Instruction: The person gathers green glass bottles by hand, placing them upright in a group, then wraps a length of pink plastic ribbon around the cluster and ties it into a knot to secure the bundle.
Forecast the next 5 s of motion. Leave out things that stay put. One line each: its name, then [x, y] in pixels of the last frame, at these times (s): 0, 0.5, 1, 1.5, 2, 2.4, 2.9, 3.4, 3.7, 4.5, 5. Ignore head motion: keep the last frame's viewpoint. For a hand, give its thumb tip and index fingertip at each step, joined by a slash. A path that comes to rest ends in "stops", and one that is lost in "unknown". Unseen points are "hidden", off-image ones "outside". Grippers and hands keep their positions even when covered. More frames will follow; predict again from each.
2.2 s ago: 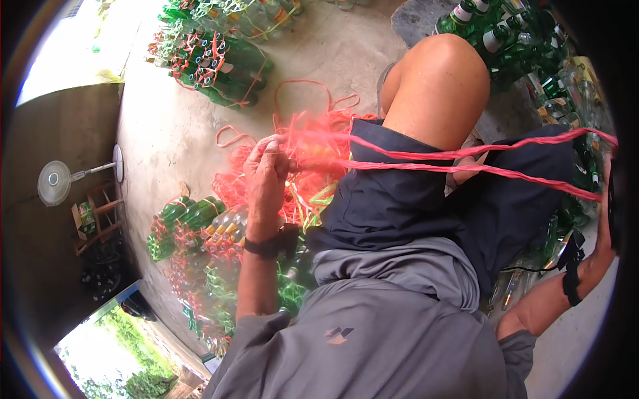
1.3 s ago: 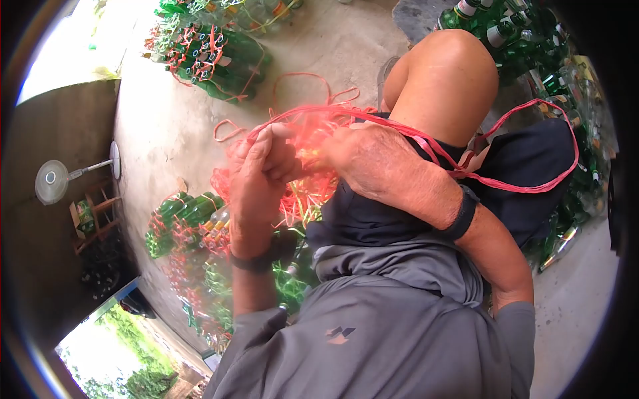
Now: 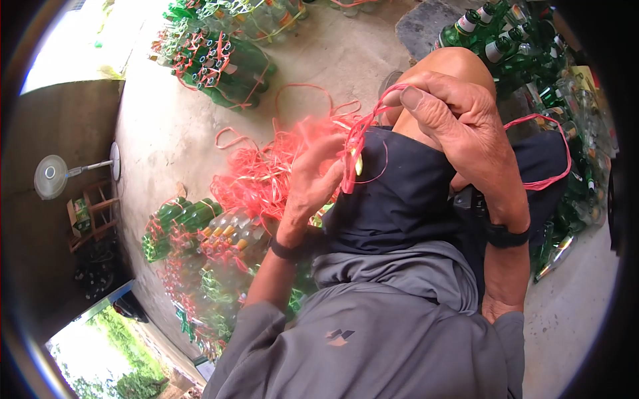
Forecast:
length of pink plastic ribbon: [391, 92] [398, 113] [394, 125] [436, 136] [472, 160] [473, 164] [470, 156] [465, 148] [451, 150] [389, 150] [399, 147]
tangle of pink and yellow ribbons: [275, 175] [272, 177] [272, 179] [269, 181] [268, 181] [270, 181] [275, 183] [270, 184] [268, 185] [264, 189] [267, 184]
left hand: [349, 158]/[346, 134] [344, 153]/[343, 144] [343, 153]/[345, 151] [328, 145]/[331, 143] [324, 140]/[328, 141] [334, 137]/[340, 134] [361, 163]/[357, 146] [353, 159]/[349, 149] [355, 154]/[350, 145] [370, 160]/[367, 149] [343, 161]/[342, 156]
right hand: [406, 94]/[393, 102] [417, 121]/[422, 115] [415, 119]/[420, 113] [476, 132]/[475, 137] [561, 185]/[555, 181] [575, 198]/[568, 191] [579, 181]/[571, 172] [550, 156]/[547, 145] [500, 173]/[505, 153] [402, 154]/[402, 153] [423, 142]/[427, 145]

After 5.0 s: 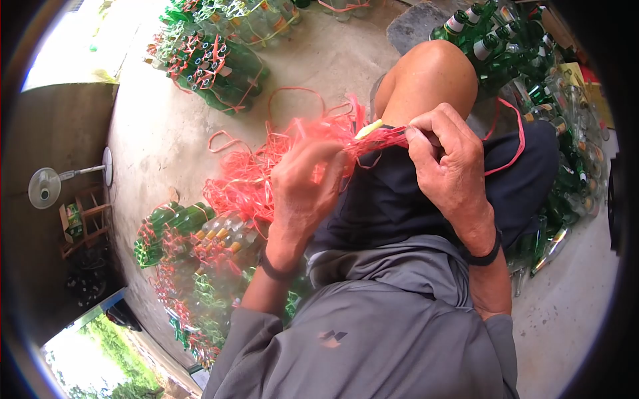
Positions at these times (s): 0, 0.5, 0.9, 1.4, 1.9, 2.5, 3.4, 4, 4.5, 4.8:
length of pink plastic ribbon: [394, 136] [409, 123] [418, 115] [417, 116] [414, 114] [406, 138] [472, 184] [482, 172] [494, 171] [493, 164]
tangle of pink and yellow ribbons: [265, 175] [306, 162] [304, 168] [307, 169] [293, 170] [289, 173] [296, 163] stops
left hand: [340, 152]/[339, 147] [311, 162]/[315, 153] [296, 164]/[295, 154] [297, 156]/[306, 157] [228, 140]/[239, 132] [197, 147]/[207, 138] [258, 130]/[263, 123] [363, 139]/[371, 124] [357, 131]/[363, 119] [357, 119]/[361, 105]
right hand: [417, 129]/[421, 131] [439, 110]/[441, 115] [460, 106]/[456, 112] [464, 104]/[456, 112] [445, 108]/[442, 106] [431, 139]/[439, 135] [590, 192]/[583, 176] [601, 186]/[598, 157] [574, 171]/[572, 148] [565, 164]/[561, 147]

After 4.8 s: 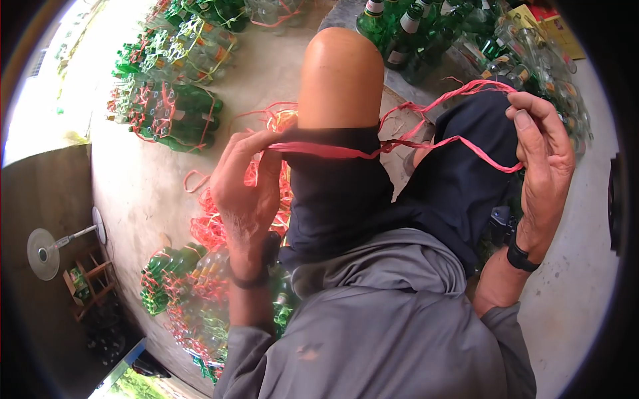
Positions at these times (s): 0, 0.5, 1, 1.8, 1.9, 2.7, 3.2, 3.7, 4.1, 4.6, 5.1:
length of pink plastic ribbon: [424, 146] [342, 148] [412, 99] [430, 109] [386, 108] [447, 122] [369, 136] [410, 126] [447, 116] [455, 103] [389, 171]
left hand: [275, 143]/[274, 130] [312, 152]/[305, 126] [258, 152]/[263, 146] [333, 166]/[325, 167] [364, 171]/[357, 168] [267, 170]/[269, 169] [366, 191]/[361, 181] [291, 190]/[288, 185] [258, 172]/[265, 176] [306, 187]/[303, 190] [354, 203]/[349, 198]
right hand: [520, 116]/[511, 97] [355, 173]/[353, 152] [563, 84]/[545, 92] [495, 122]/[480, 114] [386, 147]/[384, 141] [595, 114]/[586, 108] [347, 198]/[358, 172] [499, 95]/[490, 116] [576, 98]/[563, 99] [530, 110]/[517, 103] [394, 190]/[403, 184]

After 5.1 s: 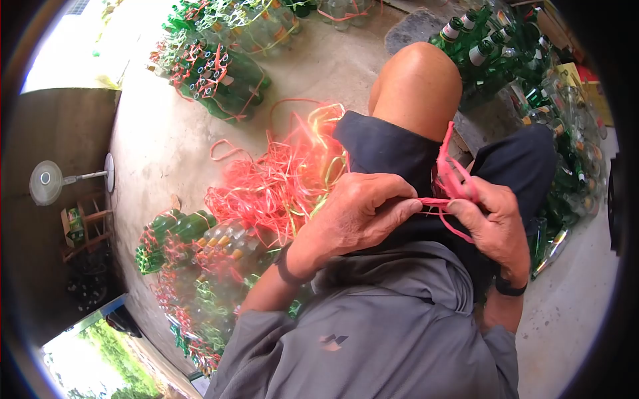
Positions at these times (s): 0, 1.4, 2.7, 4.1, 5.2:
length of pink plastic ribbon: [451, 182] [496, 149] [518, 125] hidden hidden
left hand: [416, 203]/[411, 198] [297, 103]/[286, 132] [276, 69]/[271, 97] outside/[347, 9] outside/[364, 13]

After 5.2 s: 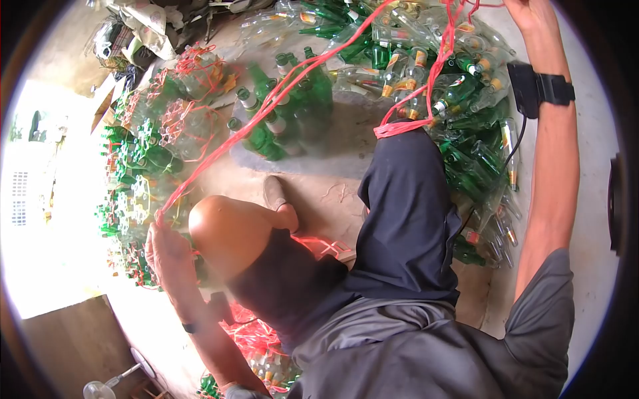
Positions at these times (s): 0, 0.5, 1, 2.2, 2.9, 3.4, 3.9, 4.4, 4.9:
length of pink plastic ribbon: [324, 57] [319, 51] [313, 44] [350, 157] [276, 161] [295, 143] [308, 136] [278, 206] [248, 191]

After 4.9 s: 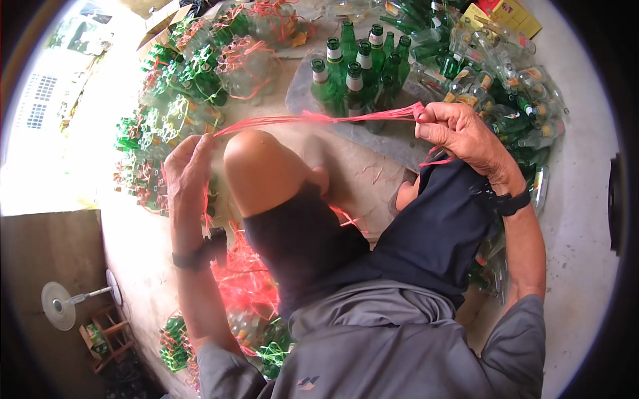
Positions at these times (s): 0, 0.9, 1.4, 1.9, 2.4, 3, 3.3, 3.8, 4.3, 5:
length of pink plastic ribbon: [334, 119] [366, 122] [375, 136] [394, 115] [400, 61] [373, 26] [338, 39] [267, 155] [210, 99] outside
left hand: [207, 132]/[216, 143] [339, 132]/[347, 83] [337, 148]/[328, 152] [340, 129]/[331, 137] [338, 77]/[327, 91] [285, 35]/[283, 52] [227, 65]/[226, 83] [132, 206]/[134, 218] [36, 131]/[37, 155] outside
right hand: [420, 124]/[421, 132] [389, 120]/[391, 126] [403, 127]/[408, 135] [440, 103]/[443, 114] [446, 52]/[450, 63] [437, 25]/[440, 35] [418, 35]/[423, 44] [354, 122]/[355, 120] [340, 111]/[338, 108] [434, 9]/[435, 17]

